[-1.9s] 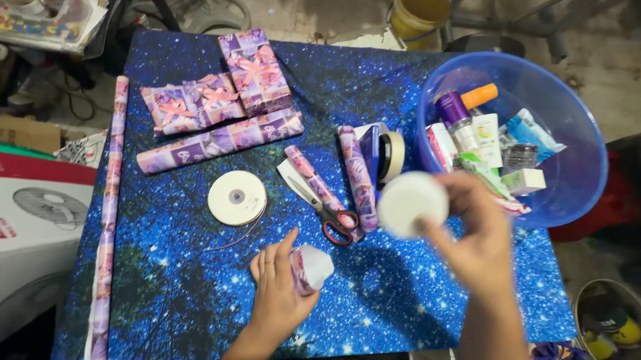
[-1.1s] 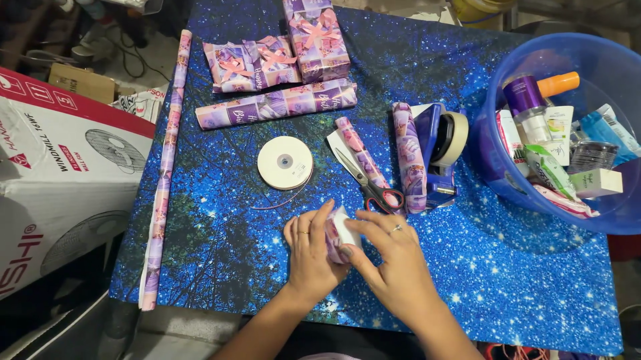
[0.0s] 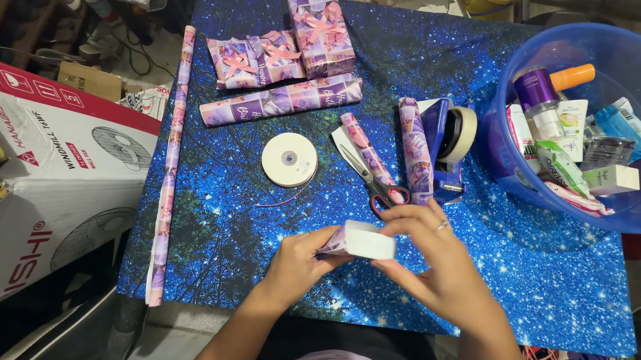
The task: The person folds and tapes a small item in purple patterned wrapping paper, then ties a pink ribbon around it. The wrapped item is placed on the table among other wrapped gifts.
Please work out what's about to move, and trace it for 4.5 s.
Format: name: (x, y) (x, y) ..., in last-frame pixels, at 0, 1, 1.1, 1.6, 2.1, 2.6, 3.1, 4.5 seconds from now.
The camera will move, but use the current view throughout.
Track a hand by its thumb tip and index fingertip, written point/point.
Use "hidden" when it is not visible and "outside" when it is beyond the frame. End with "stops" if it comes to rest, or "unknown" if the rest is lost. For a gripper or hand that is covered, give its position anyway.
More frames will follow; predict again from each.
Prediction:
round white jar: (371, 244) (358, 236) (358, 235) (352, 232) hidden hidden hidden hidden
purple wrapping paper pouch: (351, 242) (344, 247) (345, 247) (347, 254) (352, 263) (350, 269) (349, 230) (351, 229)
left hand: (351, 259)/(345, 227) (356, 267)/(354, 243) (358, 274)/(356, 243) (356, 264)/(357, 236) (360, 270)/(363, 241) (360, 267)/(360, 246) (344, 233)/(346, 219) (315, 215)/(316, 220)
right hand: (381, 263)/(388, 237) (360, 266)/(360, 223) (362, 263)/(358, 221) (362, 250)/(359, 229) (362, 247)/(363, 241) (360, 256)/(360, 242) (352, 242)/(352, 222) (363, 276)/(396, 218)

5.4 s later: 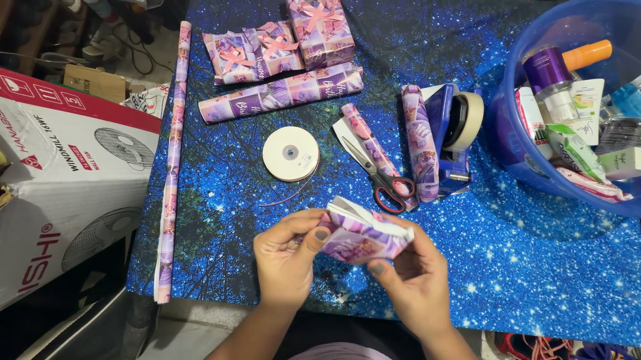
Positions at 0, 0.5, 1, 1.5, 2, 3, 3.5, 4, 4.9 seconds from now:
purple wrapping paper pouch: (365, 235) (364, 240) (354, 247) (357, 235) (355, 241) (357, 236) (346, 237) stops
left hand: (324, 231)/(324, 220) (331, 234)/(326, 227) (353, 267)/(352, 220) (342, 245)/(313, 208) (351, 253)/(346, 226) (341, 244)/(337, 238) (340, 249)/(332, 242) (336, 242)/(323, 240) (342, 236)/(326, 235)
right hand: (372, 259)/(380, 222) (390, 250)/(412, 209) (400, 252)/(411, 208) (372, 253)/(377, 227) (368, 258)/(371, 227) (357, 247)/(363, 229) (358, 248)/(360, 240) (363, 240)/(365, 237) (357, 239)/(366, 230)

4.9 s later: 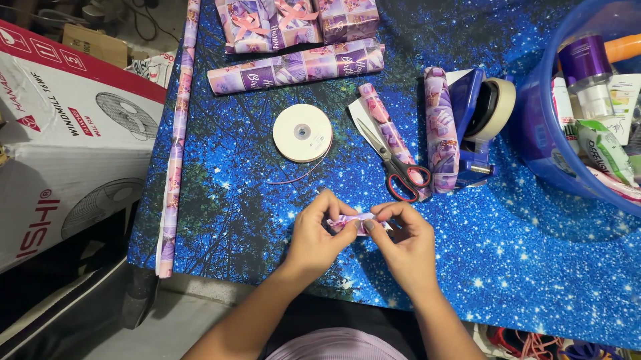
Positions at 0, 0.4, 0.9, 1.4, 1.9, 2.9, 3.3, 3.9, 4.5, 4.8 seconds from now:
purple wrapping paper pouch: (356, 223) (357, 222) (354, 222) (364, 217) (362, 224) (404, 240) (414, 230) (405, 240) (360, 194) (352, 178)
left hand: (355, 222)/(338, 220) (359, 221)/(352, 202) (340, 215)/(341, 189) (339, 188)/(341, 162) (367, 210)/(359, 197) (377, 270)/(366, 240) (367, 239)/(370, 228) (375, 249)/(367, 230) (361, 206)/(367, 149) (474, 189)/(478, 150)
right hand: (369, 226)/(379, 218) (376, 223)/(379, 225) (370, 219)/(378, 225) (362, 228)/(368, 207) (373, 239)/(384, 203) (393, 259)/(429, 237) (399, 252)/(439, 249) (397, 252)/(440, 231) (426, 206)/(438, 200) (503, 164)/(495, 161)

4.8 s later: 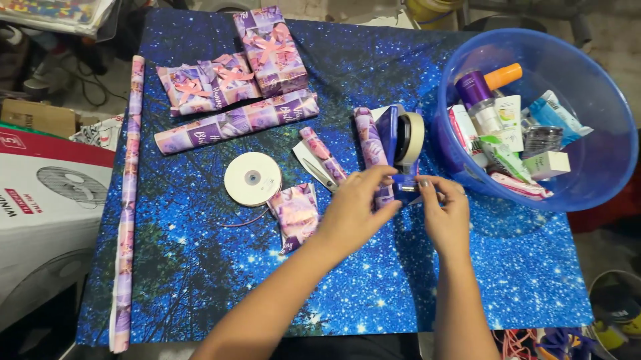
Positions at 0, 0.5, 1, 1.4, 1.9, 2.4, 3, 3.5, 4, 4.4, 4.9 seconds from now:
purple wrapping paper pouch: (296, 215) (296, 215) (296, 215) (296, 215) (296, 215) (296, 215) (302, 217) (325, 242) (321, 247) (320, 238) (310, 236)
piece of clear tape: hidden hidden (408, 185) (410, 193) (396, 227) (365, 260) hidden hidden hidden hidden hidden
left hand: (398, 206)/(394, 173) (397, 197)/(398, 176) (396, 195)/(397, 173) (395, 193)/(396, 171) (389, 232)/(374, 196) (362, 265)/(350, 231) (305, 211)/(293, 172) (305, 254)/(290, 231) (297, 244)/(299, 239) (306, 249)/(295, 229) (296, 240)/(290, 224)
right hand: (423, 180)/(418, 178) (414, 173)/(409, 179) (418, 183)/(439, 177) (416, 191)/(442, 189) (409, 227)/(431, 218) (389, 264)/(396, 231) (375, 240)/(371, 242) (335, 258)/(364, 237) (338, 261)/(360, 246) (333, 257)/(349, 240) (326, 251)/(327, 242)

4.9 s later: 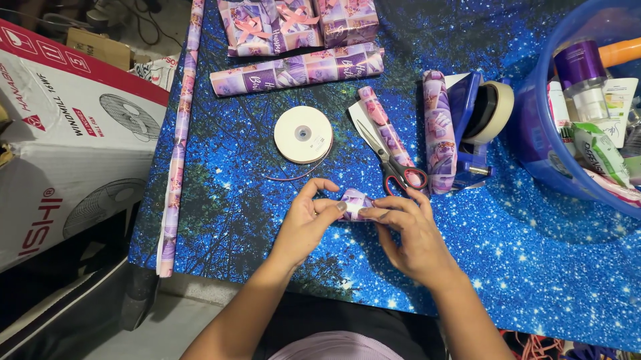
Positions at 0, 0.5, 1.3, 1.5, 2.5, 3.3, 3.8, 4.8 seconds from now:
purple wrapping paper pouch: (359, 207) (374, 215) (368, 225) (367, 221) (361, 230) (360, 233) (367, 236) (370, 229)
left hand: (342, 208)/(337, 191) (359, 214)/(359, 208) (349, 237)/(342, 205) (349, 224)/(338, 199) (344, 213)/(336, 197) (347, 216)/(334, 198) (353, 222)/(342, 202) (350, 229)/(326, 201)
right hand: (375, 225)/(382, 216) (387, 234)/(389, 233) (361, 242)/(363, 217) (367, 247)/(368, 203) (362, 241)/(376, 219) (382, 230)/(379, 222) (377, 227)/(381, 233) (375, 246)/(401, 211)

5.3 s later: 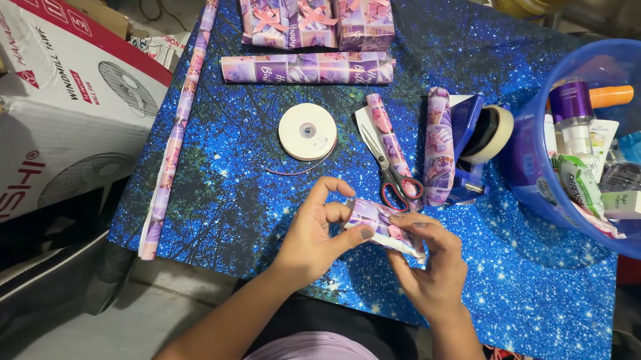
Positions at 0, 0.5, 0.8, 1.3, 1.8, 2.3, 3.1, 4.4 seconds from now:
round white jar: hidden hidden (389, 214) hidden hidden hidden (406, 234) hidden
purple wrapping paper pouch: (386, 228) (390, 229) (400, 223) (396, 247) (394, 266) (391, 272) (405, 244) (383, 218)
left hand: (368, 232)/(354, 203) (363, 221)/(345, 193) (358, 228)/(335, 178) (394, 273)/(390, 217) (392, 263)/(390, 250) (392, 267)/(393, 254) (392, 261)/(388, 205) (378, 216)/(376, 207)
right hand: (384, 248)/(417, 225) (388, 249)/(424, 222) (400, 245)/(440, 214) (396, 264)/(402, 232) (408, 269)/(410, 248) (407, 269)/(404, 260) (419, 259)/(440, 214) (391, 219)/(392, 206)

